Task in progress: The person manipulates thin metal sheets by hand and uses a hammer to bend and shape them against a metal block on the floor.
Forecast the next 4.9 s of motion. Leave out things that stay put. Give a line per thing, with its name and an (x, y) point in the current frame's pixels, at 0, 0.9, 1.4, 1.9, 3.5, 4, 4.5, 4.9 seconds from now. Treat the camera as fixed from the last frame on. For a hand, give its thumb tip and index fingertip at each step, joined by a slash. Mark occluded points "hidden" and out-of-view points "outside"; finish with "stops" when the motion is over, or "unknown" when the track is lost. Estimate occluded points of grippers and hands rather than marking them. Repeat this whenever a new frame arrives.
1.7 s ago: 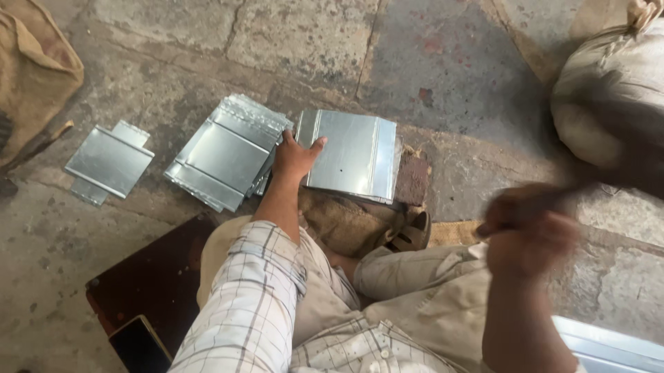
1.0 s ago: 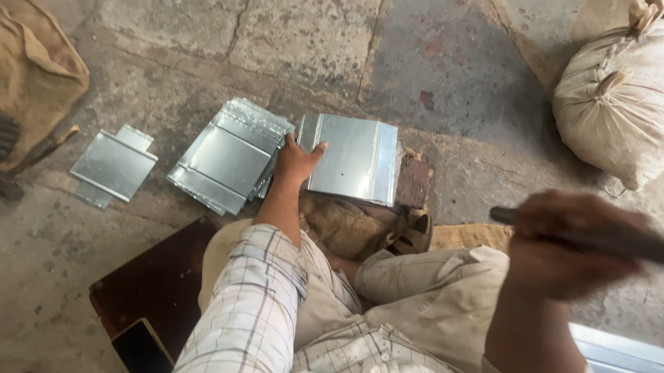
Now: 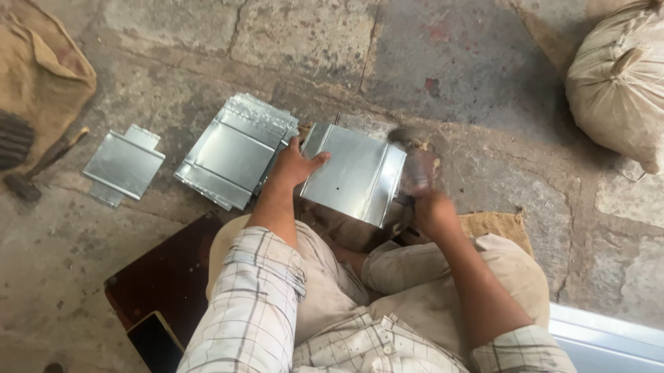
ball-peen hammer: (419, 174) (517, 118) (427, 153) (424, 183) (495, 115) (402, 160) (403, 178) (554, 149)
metal sheet with small hole: (353, 173) (346, 177) (347, 177) (344, 177) (339, 168) (340, 160) stops
left hand: (328, 157)/(293, 137) (323, 156)/(291, 138) (323, 155)/(290, 139) (320, 156)/(286, 142) (313, 147)/(281, 146) (312, 141)/(278, 142) stops
right hand: (433, 183)/(430, 194) (517, 165)/(497, 176) (442, 186)/(436, 198) (428, 198)/(431, 205) (484, 172)/(466, 186) (414, 187)/(417, 198) (413, 194)/(412, 206) (498, 195)/(475, 188)

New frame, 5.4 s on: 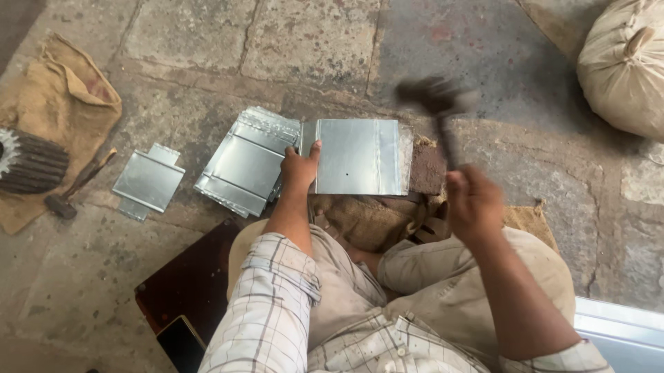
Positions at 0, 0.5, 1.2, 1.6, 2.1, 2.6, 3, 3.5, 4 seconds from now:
ball-peen hammer: (445, 133) (411, 170) (423, 166) (407, 198) (433, 197) (429, 188) (425, 189) stops
metal sheet with small hole: (353, 156) (351, 156) (350, 155) (348, 154) (338, 149) (331, 173) (350, 116) (363, 158) (364, 159)
left hand: (321, 142)/(294, 149) (320, 140)/(292, 148) (319, 140)/(293, 149) (318, 138)/(293, 148) (299, 138)/(300, 147) (342, 113)/(334, 105) (334, 142)/(327, 140) (375, 195)/(369, 197) (350, 188)/(344, 192)
right hand: (453, 176)/(452, 186) (424, 195)/(429, 206) (435, 201)/(438, 212) (421, 222)/(428, 229) (430, 208)/(430, 221) (414, 193)/(416, 203) (412, 194)/(414, 203) (412, 202)/(416, 208) (408, 201)/(409, 209)

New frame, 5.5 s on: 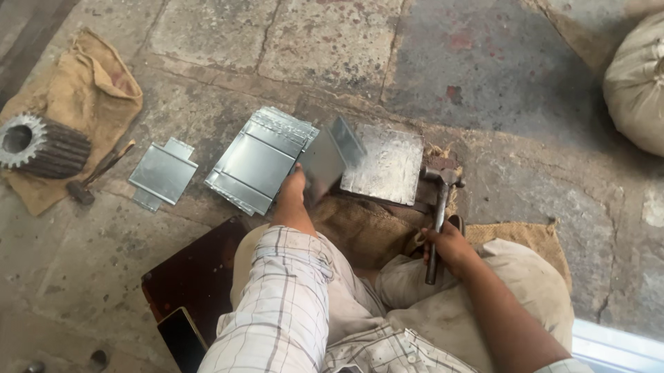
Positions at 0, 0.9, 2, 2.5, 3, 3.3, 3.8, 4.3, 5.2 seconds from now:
ball-peen hammer: (441, 207) (444, 199) (520, 106) (426, 142) (453, 173) (558, 150) (444, 141) (424, 182) (471, 112)
metal sheet with small hole: (330, 157) (360, 173) (350, 172) (350, 174) (350, 175) (351, 175) (351, 178) (351, 174) (356, 167)
left hand: (298, 156)/(295, 178) (318, 166)/(310, 168) (329, 152)/(299, 160) stops
right hand: (426, 231)/(426, 229) (433, 217)/(436, 219) (499, 166)/(495, 170) (439, 191)/(441, 188) (461, 185)/(468, 180) (522, 163)/(518, 170) (457, 193)/(459, 194) (438, 211)/(450, 202) (477, 158)/(471, 169)

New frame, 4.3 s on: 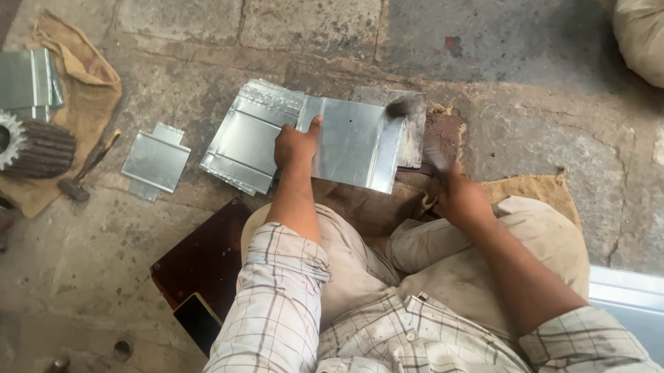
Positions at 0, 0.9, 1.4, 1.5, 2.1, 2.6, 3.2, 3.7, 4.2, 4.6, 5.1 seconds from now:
ball-peen hammer: (428, 143) (477, 60) (412, 128) (442, 89) (427, 111) (420, 139) (446, 141) (629, 133) (618, 51) (428, 124) (436, 145)
metal sheet with small hole: (351, 143) (355, 135) (356, 135) (355, 136) (355, 134) (355, 134) (356, 133) (355, 131) stops
right hand: (445, 171)/(457, 160) (486, 110)/(479, 123) (427, 142)/(426, 146) (454, 125)/(452, 140) (439, 141)/(442, 135) (433, 148)/(433, 137) (455, 153)/(448, 148) (592, 143)/(572, 134) (558, 105)/(554, 96) (436, 155)/(441, 136) (434, 160)/(435, 152)

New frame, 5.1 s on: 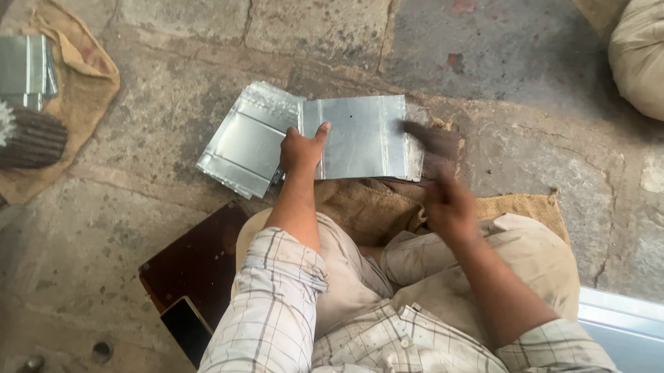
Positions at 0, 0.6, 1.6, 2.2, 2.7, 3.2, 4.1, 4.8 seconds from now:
ball-peen hammer: (438, 161) (477, 173) (560, 53) (495, 80) (424, 154) (428, 171) (418, 177) (488, 148)
metal sheet with small hole: (354, 137) (353, 135) (349, 133) (349, 131) (349, 131) (346, 130) (349, 129) (361, 153)
left hand: (331, 126)/(300, 138) (328, 125)/(298, 137) (326, 124)/(296, 135) (325, 124)/(294, 134) (324, 123)/(294, 135) (325, 123)/(294, 134) (324, 121)/(292, 131) (338, 137)/(303, 124)
right hand: (435, 176)/(436, 167) (452, 177)/(461, 159) (528, 133)/(543, 103) (496, 134)/(514, 106) (432, 181)/(443, 158) (428, 190)/(431, 180) (432, 201)/(435, 187) (461, 176)/(462, 160)

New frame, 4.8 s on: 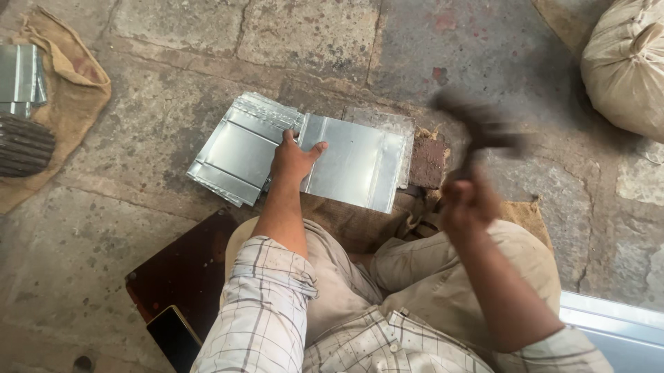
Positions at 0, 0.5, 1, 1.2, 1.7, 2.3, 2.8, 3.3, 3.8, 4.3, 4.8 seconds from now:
ball-peen hammer: (470, 155) (416, 161) (402, 168) (444, 136) (436, 132) (430, 181) (433, 173) (428, 178) (432, 186) (438, 189) (432, 184)
metal sheet with small hole: (351, 163) (345, 153) (342, 149) (345, 150) (345, 156) (338, 144) (365, 79) (480, 5) stops
left hand: (328, 146)/(293, 133) (322, 137)/(291, 133) (316, 135)/(285, 134) (314, 134)/(290, 131) (309, 136)/(292, 133) (290, 134)/(298, 138) (320, 103)/(333, 102) (381, 114)/(379, 112) (267, 142)/(257, 153) (284, 135)/(280, 133) (267, 114)/(267, 120)
right hand: (445, 182)/(446, 167) (419, 182)/(420, 178) (408, 187)/(418, 171) (453, 171)/(457, 160) (437, 161)/(448, 147) (428, 195)/(426, 198) (422, 184)/(426, 179) (416, 200)/(419, 184) (415, 209)/(445, 177) (423, 217)/(454, 184) (417, 215)/(445, 179)

